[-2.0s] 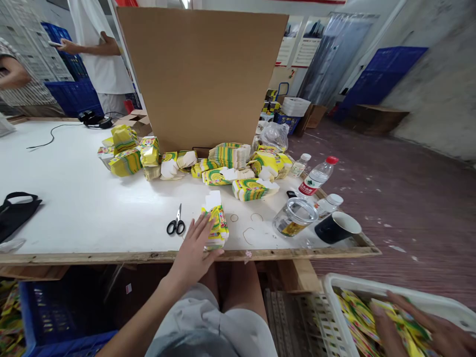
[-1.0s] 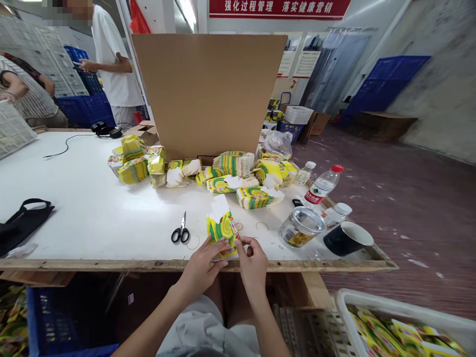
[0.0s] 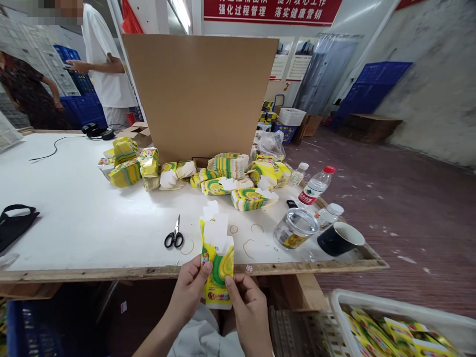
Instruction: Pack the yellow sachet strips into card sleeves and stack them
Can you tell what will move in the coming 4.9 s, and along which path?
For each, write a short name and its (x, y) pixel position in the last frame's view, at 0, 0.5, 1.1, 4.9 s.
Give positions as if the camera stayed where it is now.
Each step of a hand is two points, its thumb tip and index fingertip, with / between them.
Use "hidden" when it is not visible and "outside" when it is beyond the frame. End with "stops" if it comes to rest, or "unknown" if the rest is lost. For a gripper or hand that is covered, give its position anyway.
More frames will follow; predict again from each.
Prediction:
yellow-green card sleeve: (218, 268) (230, 278) (232, 310) hidden
left hand: (215, 260)/(223, 258) (222, 279)/(219, 248) (227, 304)/(230, 261) unknown
right hand: (226, 277)/(224, 283) (241, 280)/(243, 258) (253, 279)/(254, 265) unknown

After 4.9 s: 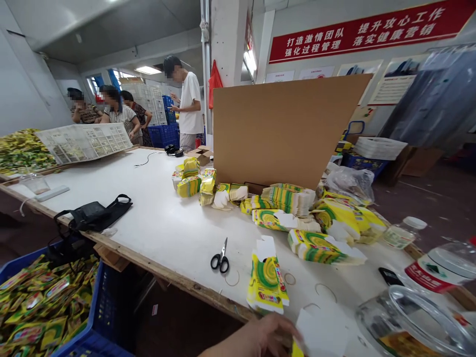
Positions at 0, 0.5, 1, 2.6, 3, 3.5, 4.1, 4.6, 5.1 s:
yellow-green card sleeve: (267, 276) (267, 276) (267, 276) (265, 273) (310, 329) outside outside outside outside

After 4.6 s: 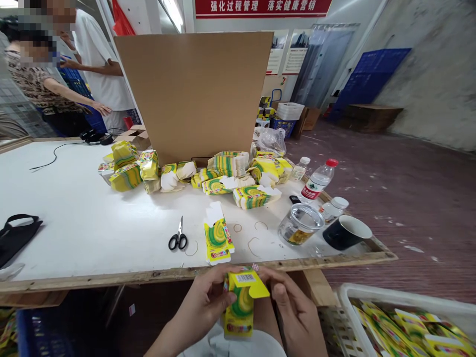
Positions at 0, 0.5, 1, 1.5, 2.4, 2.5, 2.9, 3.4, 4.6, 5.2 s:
yellow-green card sleeve: (242, 302) (240, 305) (253, 319) hidden hidden hidden hidden hidden hidden hidden
yellow-green card sleeve: (218, 235) (218, 235) (218, 235) (216, 234) (239, 287) (240, 285) (248, 293) (255, 313) (248, 300) (274, 292)
left hand: (239, 297)/(244, 275) (239, 297)/(242, 268) (257, 313)/(266, 285) (216, 255)/(223, 248) (237, 287)/(250, 273) (238, 280)/(250, 273) (242, 288)/(230, 249) (250, 320)/(245, 261) (248, 301)/(248, 263) (267, 309)/(265, 266)
right hand: (268, 285)/(257, 269) (243, 288)/(240, 266) (265, 301)/(254, 277) (287, 297)/(280, 282) (250, 291)/(246, 283) (249, 293)/(246, 288) (258, 289)/(259, 274) (266, 291)/(258, 293) (249, 282)/(253, 264) unknown

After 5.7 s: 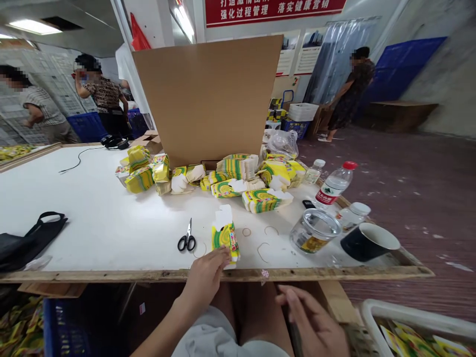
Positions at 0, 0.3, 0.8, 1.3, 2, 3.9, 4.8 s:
yellow-green card sleeve: (225, 238) (272, 276) (252, 303) (253, 298) (257, 328) hidden hidden
left hand: (226, 263)/(238, 258) (253, 322)/(264, 299) (242, 309)/(262, 287) (249, 289)/(254, 274) (257, 333)/(253, 276) (228, 267)/(232, 251) (233, 277)/(240, 253)

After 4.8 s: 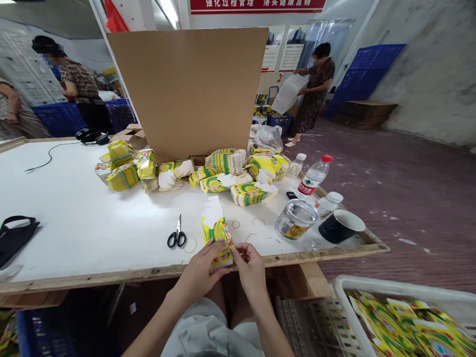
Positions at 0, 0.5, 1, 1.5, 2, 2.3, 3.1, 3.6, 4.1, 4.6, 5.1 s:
yellow-green card sleeve: (219, 238) (228, 239) (228, 267) (234, 263) (243, 303) (240, 290) (239, 289) (248, 297) hidden hidden hidden
yellow-green card sleeve: hidden hidden (217, 224) (217, 224) (217, 224) (217, 224) (217, 224) (217, 224) (217, 229) (248, 261) (231, 274)
left hand: (223, 266)/(230, 244) (212, 248)/(215, 232) (221, 266)/(237, 255) (229, 268)/(219, 238) (238, 302)/(237, 251) (237, 286)/(243, 263) (241, 287)/(242, 257) (249, 293)/(250, 266) (217, 252)/(221, 239) (230, 279)/(234, 253) (231, 272)/(241, 265)
right hand: (232, 246)/(234, 249) (242, 252)/(240, 248) (240, 273)/(233, 270) (243, 276)/(242, 263) (257, 276)/(251, 276) (251, 276)/(247, 261) (243, 274)/(246, 259) (255, 273)/(253, 268) unknown

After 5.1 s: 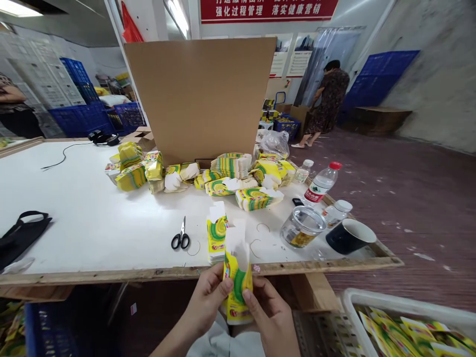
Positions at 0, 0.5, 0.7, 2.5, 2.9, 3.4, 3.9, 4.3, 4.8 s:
yellow-green card sleeve: (237, 278) (244, 294) (248, 316) hidden hidden hidden hidden hidden hidden
yellow-green card sleeve: (217, 230) (217, 230) (217, 230) (220, 233) (246, 254) (248, 262) (237, 278) (240, 273) (245, 293)
yellow-green card sleeve: hidden hidden hidden hidden (222, 241) (222, 227) stops
left hand: (235, 276)/(246, 270) (239, 294)/(236, 258) (246, 316)/(244, 289) (219, 254)/(224, 242) (234, 286)/(249, 281) (226, 250)/(229, 233) (232, 282)/(247, 266) (237, 269)/(239, 263) (235, 295)/(236, 257)
right hand: (245, 289)/(242, 282) (257, 290)/(259, 266) (259, 292)/(252, 295) (347, 303)/(349, 299) (254, 268)/(253, 260) (260, 272)/(262, 264) (250, 282)/(246, 270) (244, 287)/(243, 290) (256, 293)/(257, 267)

